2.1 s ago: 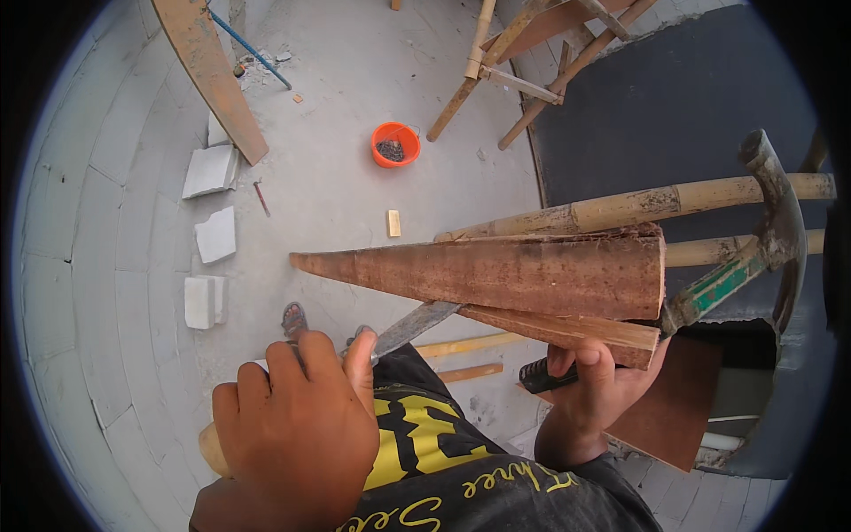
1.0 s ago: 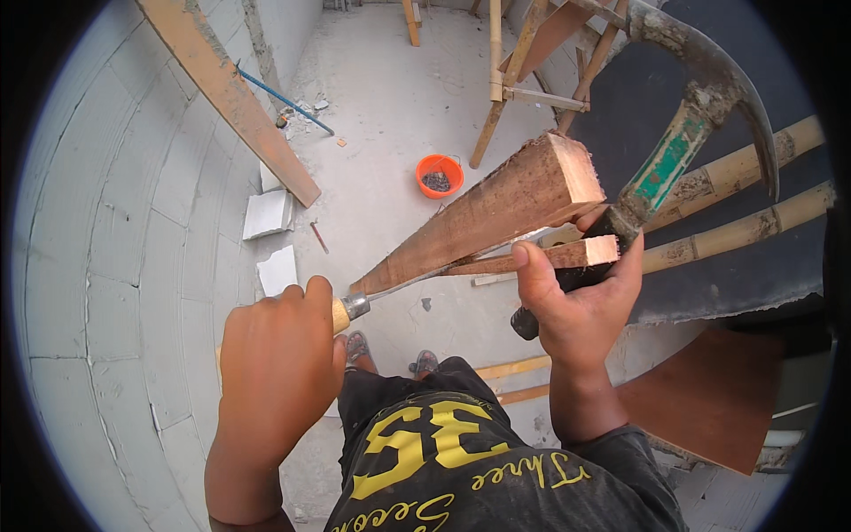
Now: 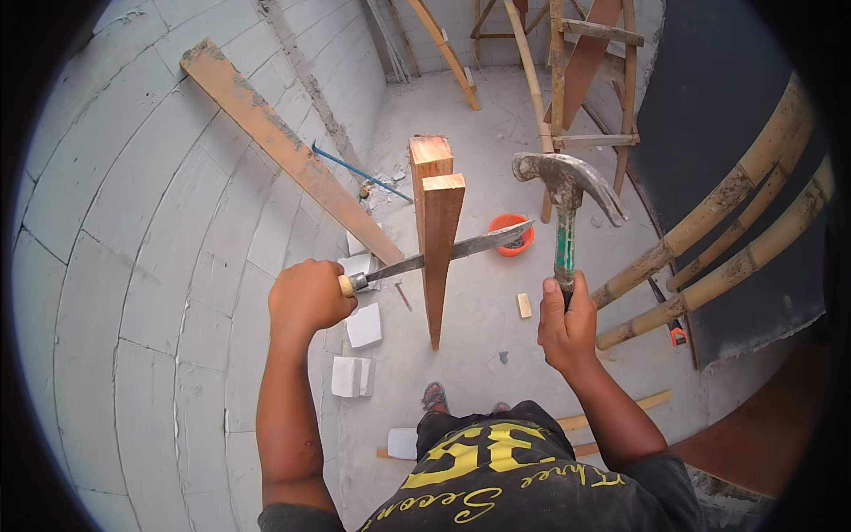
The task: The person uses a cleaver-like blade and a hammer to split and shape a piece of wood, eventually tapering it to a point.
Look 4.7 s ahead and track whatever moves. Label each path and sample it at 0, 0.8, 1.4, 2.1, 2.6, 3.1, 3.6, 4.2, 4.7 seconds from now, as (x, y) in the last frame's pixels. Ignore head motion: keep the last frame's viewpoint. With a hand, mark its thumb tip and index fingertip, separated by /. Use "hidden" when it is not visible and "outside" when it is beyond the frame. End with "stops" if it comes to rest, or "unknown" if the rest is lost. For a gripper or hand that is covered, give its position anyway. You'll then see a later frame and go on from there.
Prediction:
machete with wooden handle: (415, 263) (428, 258) (416, 268) (408, 265) (407, 269) (414, 272) (427, 293) (412, 281) (404, 284)
claw hammer with green and black handle: (565, 242) (616, 211) (734, 203) (543, 265) (535, 259) (542, 254) (552, 250) (608, 222) (619, 230)
long reddish wooden beam: (425, 233) (445, 235) (438, 247) (426, 244) (423, 243) (433, 229) (457, 245) (437, 230) (426, 230)
thin wooden strip: (440, 233) (483, 199) (483, 204) (470, 199) (469, 198) (478, 204) (503, 237) (484, 211) (472, 208)
left hand: (340, 305)/(336, 291) (362, 301)/(360, 295) (363, 301)/(361, 299) (362, 303)/(360, 296) (359, 301)/(358, 297) (369, 309)/(368, 305) (384, 331)/(384, 326) (369, 322)/(365, 318) (362, 326)/(360, 320)
right hand: (543, 284)/(548, 291) (603, 263)/(604, 279) (667, 234)/(652, 248) (538, 302)/(550, 312) (528, 295)/(539, 307) (537, 287)/(548, 298) (542, 286)/(547, 289) (579, 269)/(582, 273) (557, 271)/(563, 274)

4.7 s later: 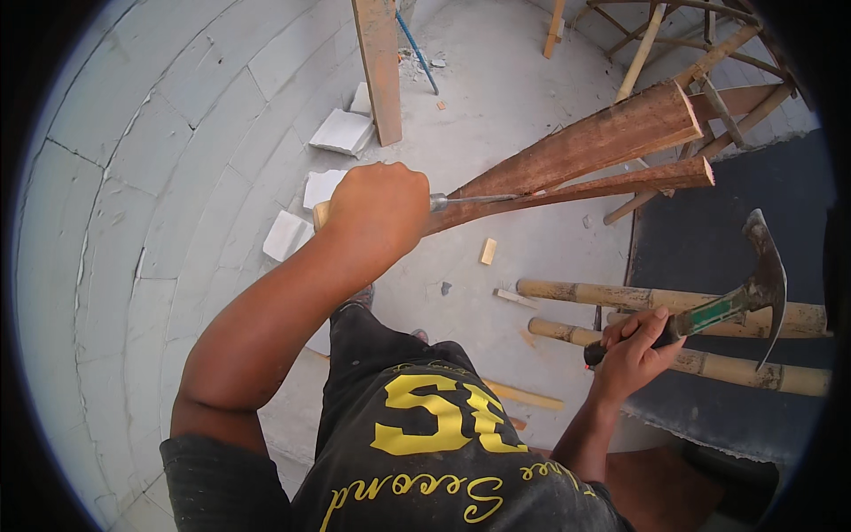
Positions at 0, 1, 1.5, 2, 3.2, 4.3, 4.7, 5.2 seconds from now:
machete with wooden handle: (476, 199) (484, 198) (472, 199) (468, 218) (451, 209) (436, 212) (433, 215) (435, 220)
claw hammer with green and black handle: (710, 314) (598, 255) (562, 247) (554, 248) (598, 247) (560, 236) (553, 235) (517, 237)
long reddish wooden beam: (545, 162) (554, 160) (549, 156) (552, 181) (537, 159) (520, 150) (518, 148) (518, 157)
thin wooden strip: (614, 185) (623, 185) (615, 181) (608, 215) (604, 188) (592, 179) (590, 183) (595, 197)
left hand: (391, 221)/(390, 211) (404, 220)/(402, 214) (401, 227)/(397, 218) (402, 241)/(400, 240) (388, 236)/(386, 230) (382, 242)/(382, 239) (381, 245)/(380, 242) (380, 250)/(378, 245)
right hand: (642, 300)/(638, 302) (569, 276)/(574, 282) (541, 278)/(549, 285) (542, 274)/(548, 280) (564, 260)/(567, 265) (537, 259)/(542, 265) (524, 262)/(530, 267) (510, 256)/(517, 261)

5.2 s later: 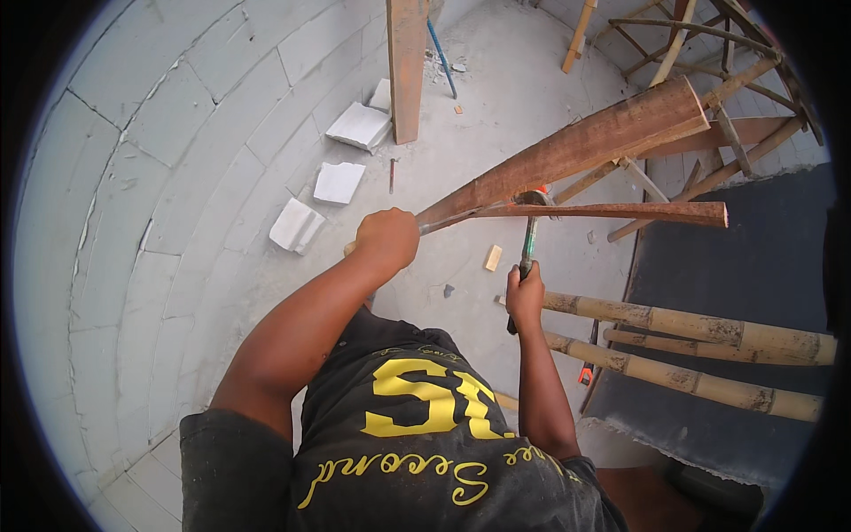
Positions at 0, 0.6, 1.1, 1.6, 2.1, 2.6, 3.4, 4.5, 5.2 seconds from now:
machete with wooden handle: (453, 219) (444, 226) (453, 219) (451, 218) (423, 196) (541, 117) outside outside outside
claw hammer with green and black handle: (529, 243) (557, 240) (674, 252) (636, 338) (600, 322) (588, 310) (542, 311) (585, 282) (579, 261)
long reddish wooden beam: (539, 165) (536, 170) (536, 158) (524, 152) (439, 114) (441, 111) (429, 192) (479, 175) (386, 165)
thin wooden strip: (609, 210) (596, 225) (590, 245) (540, 313) (508, 292) (493, 279) (462, 265) (482, 285) (475, 232)
left hand: (396, 245)/(395, 239) (388, 254)/(386, 249) (380, 253)/(375, 246) (369, 251)/(363, 242) (353, 244)/(344, 233) (417, 229)/(389, 201) (469, 24)/outside outside outside
right hand: (522, 261)/(527, 267) (510, 259)/(527, 266) (584, 226)/(613, 240) (550, 306)/(568, 309) (553, 326)/(566, 319) (546, 318)/(549, 305) (520, 313)/(515, 298) (537, 322)/(552, 302) (550, 261)/(546, 266)

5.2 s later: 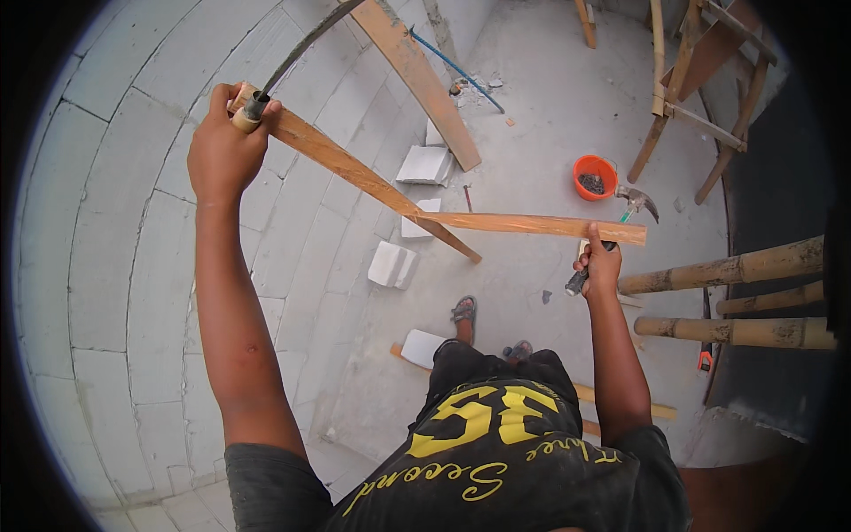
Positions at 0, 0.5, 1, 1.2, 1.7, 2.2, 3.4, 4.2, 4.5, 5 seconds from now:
machete with wooden handle: (295, 55) (330, 22) (294, 25) (297, 27) (303, 19) (299, 11) (354, 15) (322, 58) (322, 60) (307, 65)
claw hammer with green and black handle: (622, 218) (753, 224) (486, 181) (492, 176) (474, 190) (473, 177) (434, 106) (411, 110) (408, 111) (400, 111)
long reddish wooden beam: (370, 181) (396, 153) (373, 145) (370, 139) (377, 144) (354, 159) (403, 160) (389, 164) (386, 164) (380, 167)
thin wooden strip: (535, 225) (485, 191) (451, 191) (445, 208) hidden hidden (459, 225) stops
left hand: (278, 100)/(243, 98) (329, 40)/(291, 40) (293, 52)/(260, 56) (298, 53)/(264, 55) (299, 54)/(262, 58) (297, 88)/(273, 78) (256, 139)/(242, 129) (246, 164)/(236, 152) (246, 169)/(237, 153) (232, 175)/(233, 154)
right hand: (590, 226)/(592, 235) (723, 220)/(694, 214) (477, 200)/(485, 205) (471, 188)/(481, 192) (467, 216)/(479, 213) (445, 210)/(473, 211) (399, 170)/(428, 139) (384, 174)/(407, 143) (381, 173)/(405, 145) (377, 176)/(403, 147)

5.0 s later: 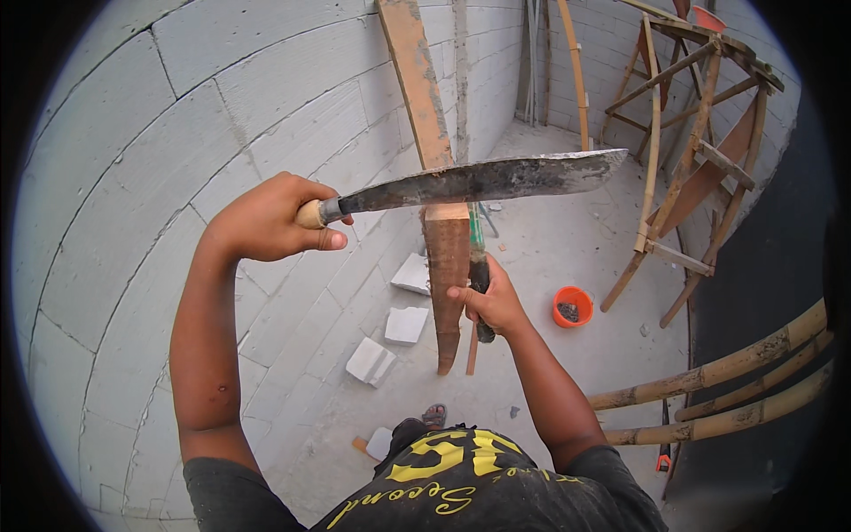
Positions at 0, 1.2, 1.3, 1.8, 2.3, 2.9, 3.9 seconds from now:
machete with wooden handle: (453, 184) (468, 191) (465, 191) (467, 174) (463, 178) (456, 168) (439, 169)
claw hammer with green and black handle: (476, 239) (537, 251) (570, 256) (688, 216) (617, 121) (587, 139) (548, 126)
long reddish wooden beam: (447, 282) (455, 285) (452, 284) (451, 266) (444, 269) (440, 259) (429, 258)
left hand: (358, 252)/(337, 224) (366, 256)/(324, 240) (366, 252)/(326, 238) (363, 233)/(333, 221) (353, 228)/(332, 221) (336, 215)/(325, 210) (314, 212)/(302, 212)
right hand: (448, 290)/(466, 269) (518, 279)/(517, 287) (564, 279)/(548, 290) (686, 255)/(669, 266) (641, 180)/(652, 203) (609, 176)/(634, 206) (572, 171)/(604, 202)

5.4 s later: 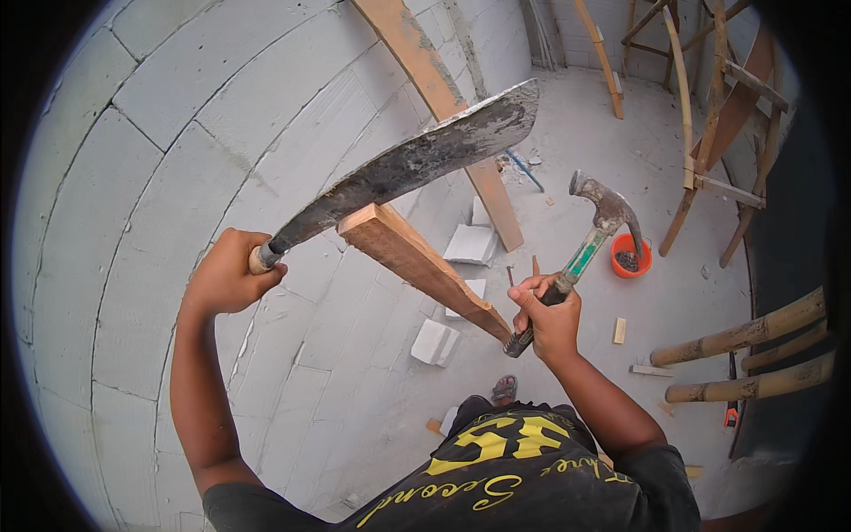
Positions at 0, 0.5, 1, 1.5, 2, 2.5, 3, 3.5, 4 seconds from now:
machete with wooden handle: (392, 173) (351, 190) (310, 161) (397, 287) (434, 344) (419, 378) (451, 382) (495, 369) (501, 360)
claw hammer with green and black handle: (582, 258) (446, 259) (474, 244) (561, 277) (553, 320) (499, 355) (504, 364) (540, 352) (545, 349)
long reddish wooden beam: (428, 273) (401, 284) (450, 295) (589, 315) (577, 340) (550, 356) (548, 362) (568, 352) (576, 348)
left hand: (280, 271)/(264, 274) (259, 300)/(245, 299) (264, 285)/(242, 287) (429, 356)/(417, 362) (465, 376)/(460, 379) (437, 403)/(434, 406) (432, 395)/(429, 396) (471, 381)/(468, 383) (476, 376)/(473, 376)
right hand: (514, 289)/(542, 293) (428, 320)/(430, 281) (452, 314)/(475, 300) (570, 334)/(577, 305) (555, 355)/(562, 342) (518, 371)/(517, 367) (519, 372)/(519, 370) (548, 362)/(550, 356) (550, 360)/(554, 354)

